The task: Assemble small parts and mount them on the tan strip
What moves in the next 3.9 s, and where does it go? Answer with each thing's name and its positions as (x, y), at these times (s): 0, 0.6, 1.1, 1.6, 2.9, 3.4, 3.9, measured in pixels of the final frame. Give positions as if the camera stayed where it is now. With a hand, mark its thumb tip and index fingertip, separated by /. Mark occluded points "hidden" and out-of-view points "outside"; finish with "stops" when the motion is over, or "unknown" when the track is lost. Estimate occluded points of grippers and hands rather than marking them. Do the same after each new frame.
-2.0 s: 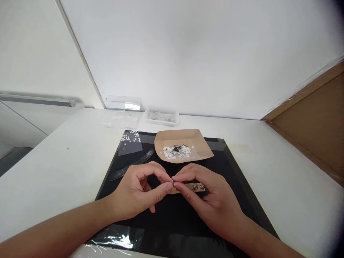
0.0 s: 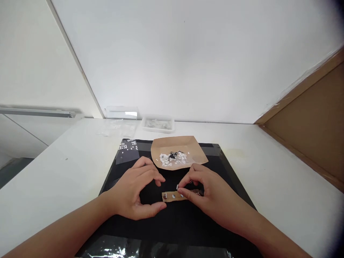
small clear nail tip: (177, 187) (179, 196) (180, 198) (181, 191) (180, 194) stops
left hand: (163, 205)/(166, 184) (161, 205)/(167, 189) (162, 208)/(168, 192) (162, 206)/(166, 195) (162, 207)/(165, 196) (161, 204)/(165, 195) (165, 208)/(164, 193)
right hand: (180, 187)/(181, 191) (181, 194)/(182, 197) (182, 195)/(183, 200) (187, 188)/(185, 192) (184, 195)/(181, 198) (185, 194)/(183, 195) (184, 194)/(185, 197)

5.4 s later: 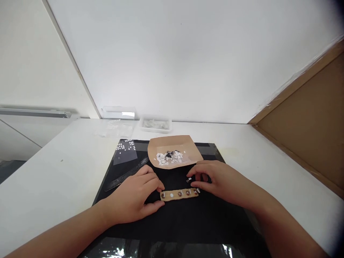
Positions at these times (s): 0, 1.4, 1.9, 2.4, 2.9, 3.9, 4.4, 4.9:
small clear nail tip: (189, 180) (170, 208) (171, 210) (170, 204) (169, 197) (169, 198) (168, 202) (171, 195)
left hand: (161, 203)/(163, 192) (164, 207)/(172, 204) (166, 210)/(172, 208) (164, 203)/(168, 202) (161, 196)/(168, 198) (166, 201)/(167, 198) (166, 200)/(165, 203) (156, 176)/(157, 178)
right hand: (193, 181)/(189, 179) (171, 208)/(172, 208) (173, 208)/(171, 213) (172, 202)/(172, 208) (170, 196)/(171, 205) (168, 202)/(170, 209) (168, 202)/(169, 211) (172, 196)/(173, 201)

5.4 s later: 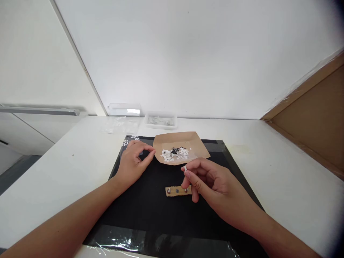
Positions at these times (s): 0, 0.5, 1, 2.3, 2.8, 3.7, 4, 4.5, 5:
small clear nail tip: (185, 168) (181, 173) (179, 187) (176, 190) stops
left hand: (153, 151)/(154, 151) (156, 162)/(159, 150) (165, 191)/(167, 173) (159, 177)/(163, 178) (144, 161)/(154, 149) (141, 170)/(139, 169) (146, 180)/(143, 176) (144, 177)/(146, 171) (145, 177)/(149, 167)
right hand: (186, 173)/(185, 173) (184, 174)/(183, 175) (180, 187)/(181, 191) (186, 165)/(188, 167) (210, 151)/(198, 142) (214, 149)/(207, 132) (211, 141)/(208, 139) (171, 117)/(169, 117) (162, 122)/(164, 121)

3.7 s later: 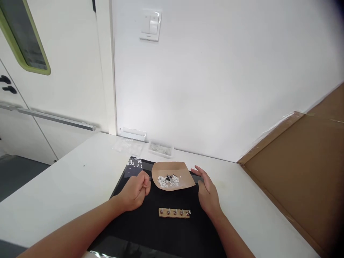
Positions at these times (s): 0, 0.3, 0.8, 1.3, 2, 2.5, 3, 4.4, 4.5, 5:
black nail file: hidden (114, 190) (114, 190) (114, 190) (114, 190) (114, 190) (114, 190) (114, 190) (114, 190) (138, 190)
small clear nail tip: hidden hidden hidden hidden (161, 149) (160, 146) (169, 180) (186, 174) (187, 173) (189, 172)
left hand: (144, 188)/(145, 187) (147, 198)/(147, 193) (146, 194)/(150, 189) (146, 195)/(152, 186) (145, 190)/(152, 179) (144, 188)/(152, 178) (147, 179)/(152, 175) (143, 177)/(145, 177) (139, 176)/(139, 176) (139, 188)/(136, 185)
right hand: (200, 181)/(196, 167) (198, 175)/(197, 172) (171, 149)/(169, 148) (162, 151)/(164, 150) (160, 151)/(163, 151) (160, 146)/(161, 148) (170, 177)/(173, 178) (189, 174)/(187, 175) (190, 173)/(188, 175) (192, 171)/(190, 172)

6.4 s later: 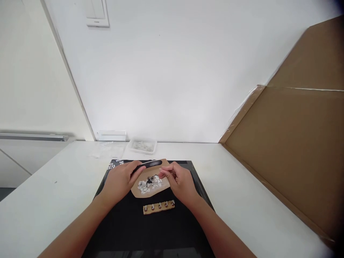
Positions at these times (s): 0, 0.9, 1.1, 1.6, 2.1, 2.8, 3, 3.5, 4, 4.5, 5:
small clear nail tip: (160, 169) (157, 171) (153, 176) (153, 175) (153, 173) (155, 167) (156, 167) (154, 171) (152, 175) (156, 172) (156, 169)
left hand: (143, 168)/(141, 167) (150, 177)/(143, 193) (150, 177)/(143, 192) (150, 177)/(144, 191) (150, 178)/(147, 189) (149, 177)/(147, 187) (149, 178)/(148, 187) (149, 179)/(150, 182) (142, 182)/(151, 174) (144, 183)/(152, 176) (147, 183)/(152, 175)
right hand: (164, 169)/(163, 172) (160, 171)/(160, 176) (157, 174)/(157, 179) (157, 171)/(158, 178) (156, 171)/(157, 177) (157, 169)/(157, 175) (158, 168)/(158, 174) (156, 171)/(157, 177) (156, 171)/(157, 179) (157, 170)/(158, 178) (158, 170)/(159, 177)

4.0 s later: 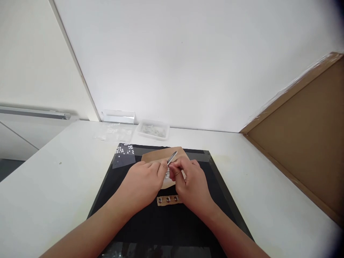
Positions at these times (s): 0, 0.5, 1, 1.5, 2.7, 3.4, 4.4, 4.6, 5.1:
black nail file: (169, 162) (172, 160) (171, 159) (172, 158) (172, 159) (150, 149) (156, 163) (153, 160) (133, 155)
brown paper tray: (166, 165) (166, 165) (166, 165) (166, 165) (166, 165) (166, 165) (167, 157) stops
small clear nail tip: (170, 165) (175, 161) (175, 158) (176, 158) (173, 161) (169, 164) (165, 178) (170, 171) (167, 172)
left hand: (157, 171)/(168, 164) (159, 173)/(169, 165) (163, 172)/(170, 164) (162, 171)/(169, 161) (159, 171)/(169, 159) (148, 156)/(150, 143) (155, 168)/(161, 151) (151, 166)/(160, 152) (132, 157)/(128, 158)
right hand: (175, 161)/(176, 170) (176, 160)/(177, 168) (178, 159)/(179, 167) (178, 160)/(178, 168) (177, 159)/(176, 167) (172, 165)/(171, 167) (168, 178)/(172, 178) (173, 171)/(179, 175) (172, 174)/(178, 180)

